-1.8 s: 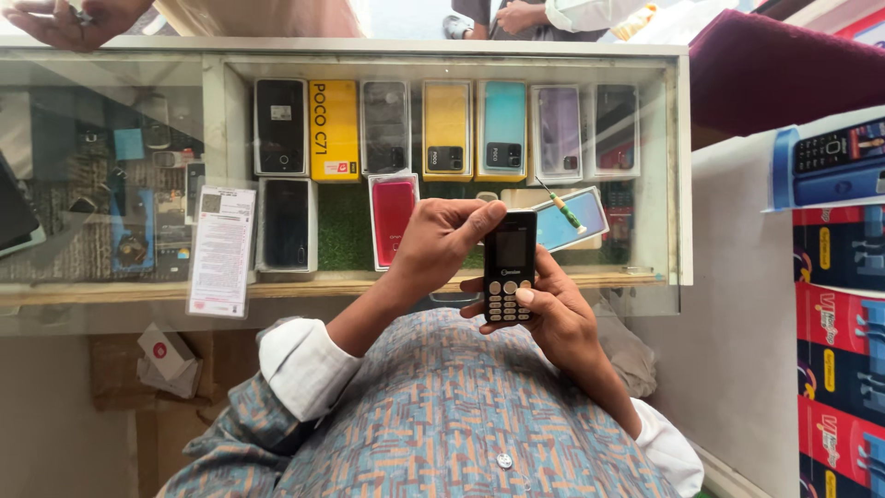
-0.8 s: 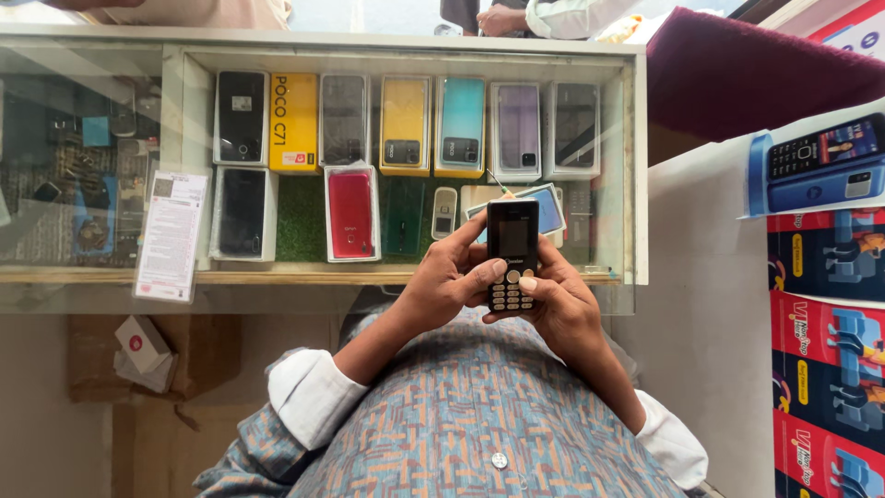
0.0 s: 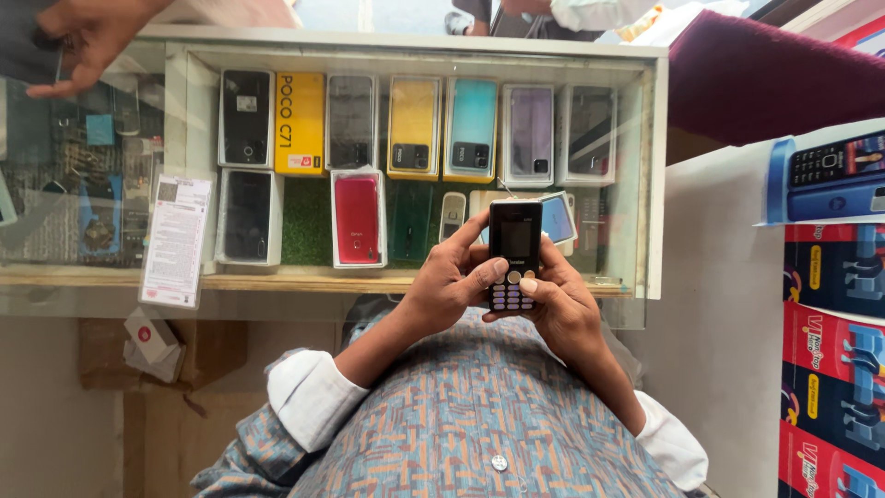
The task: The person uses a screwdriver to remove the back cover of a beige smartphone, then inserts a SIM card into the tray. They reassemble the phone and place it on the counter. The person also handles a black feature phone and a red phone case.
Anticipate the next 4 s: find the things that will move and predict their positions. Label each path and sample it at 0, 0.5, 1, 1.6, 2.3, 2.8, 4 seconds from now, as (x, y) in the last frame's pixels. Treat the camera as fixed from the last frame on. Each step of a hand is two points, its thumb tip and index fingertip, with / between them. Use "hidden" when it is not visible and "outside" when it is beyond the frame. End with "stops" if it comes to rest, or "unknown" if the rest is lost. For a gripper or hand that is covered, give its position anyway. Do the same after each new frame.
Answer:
black feature phone: (514, 257) (505, 248) (525, 267) (551, 323) outside outside outside
left hand: (501, 264)/(500, 207) (492, 255)/(490, 200) (513, 273)/(514, 219) (545, 309)/(554, 245) (502, 248)/(504, 211) (510, 263)/(522, 249) (468, 253)/(482, 245)
right hand: (528, 280)/(512, 230) (514, 276)/(505, 222) (540, 293)/(522, 246) (601, 342)/(559, 246) outside (873, 285)/outside (821, 321)/outside

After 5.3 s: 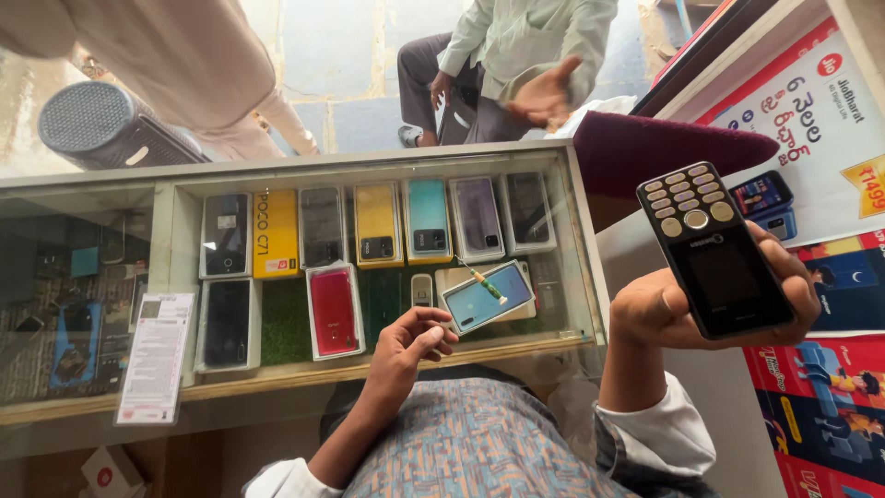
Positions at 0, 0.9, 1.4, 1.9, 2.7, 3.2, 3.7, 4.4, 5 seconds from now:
black feature phone: (714, 250) (733, 297) (609, 258) (437, 324) (393, 285) (469, 175) hidden hidden hidden
green and yellow screwdriver: (487, 285) (487, 285) (487, 285) (487, 285) (487, 285) (487, 285) (487, 285) (444, 331) outside
left hand: (437, 329)/(449, 320) (439, 331)/(451, 323) (436, 333)/(450, 325) (415, 320)/(426, 315) (325, 340)/(332, 320) (310, 384)/(323, 370) (330, 380)/(341, 364) (393, 383)/(400, 368) (414, 294)/(399, 229)
right hand: (682, 287)/(791, 264) (699, 338)/(799, 300) (626, 285)/(668, 244) (455, 326)/(460, 287) (412, 276)/(411, 270) (473, 153)/(480, 149) (476, 287)/(498, 269) (441, 331)/(446, 325) outside

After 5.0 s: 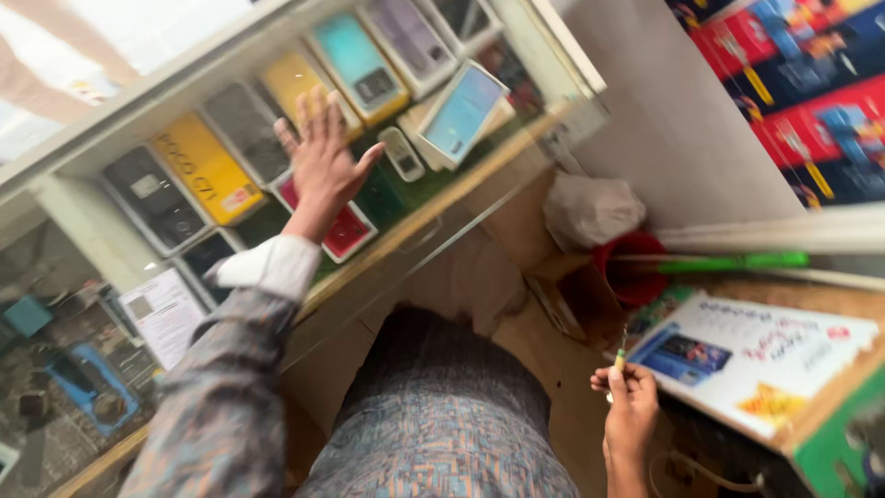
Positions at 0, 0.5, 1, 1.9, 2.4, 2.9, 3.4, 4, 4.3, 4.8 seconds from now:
green and yellow screwdriver: (619, 360) outside outside outside outside outside stops
left hand: (393, 147)/(335, 87) (597, 452)/(594, 437) outside outside outside outside outside outside outside outside
right hand: (613, 362)/(615, 357) outside outside outside outside outside outside outside outside outside

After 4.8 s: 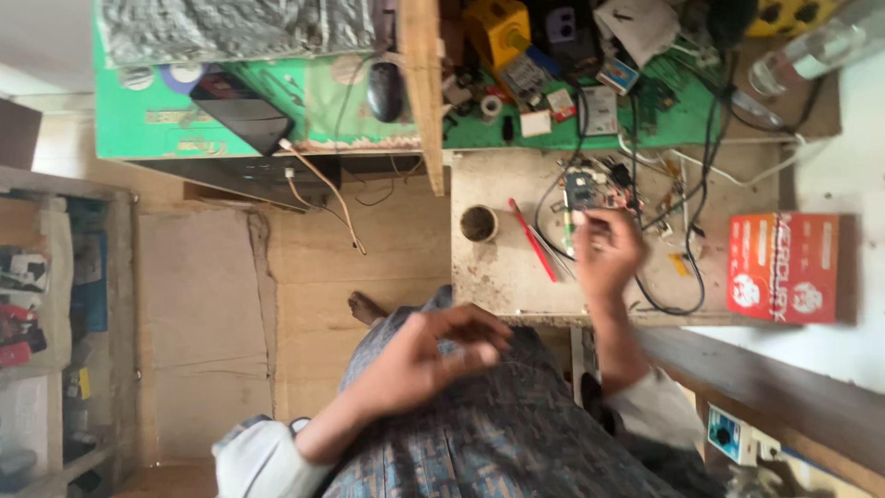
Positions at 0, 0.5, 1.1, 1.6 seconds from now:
small round cup with dark contents: (478, 224) (478, 224) (476, 227) (464, 136)
left hand: (498, 360)/(508, 337) outside (514, 457)/(530, 414) (460, 400)/(460, 363)
right hand: (585, 215)/(592, 207) outside (459, 245)/(462, 189) (447, 149)/(465, 90)

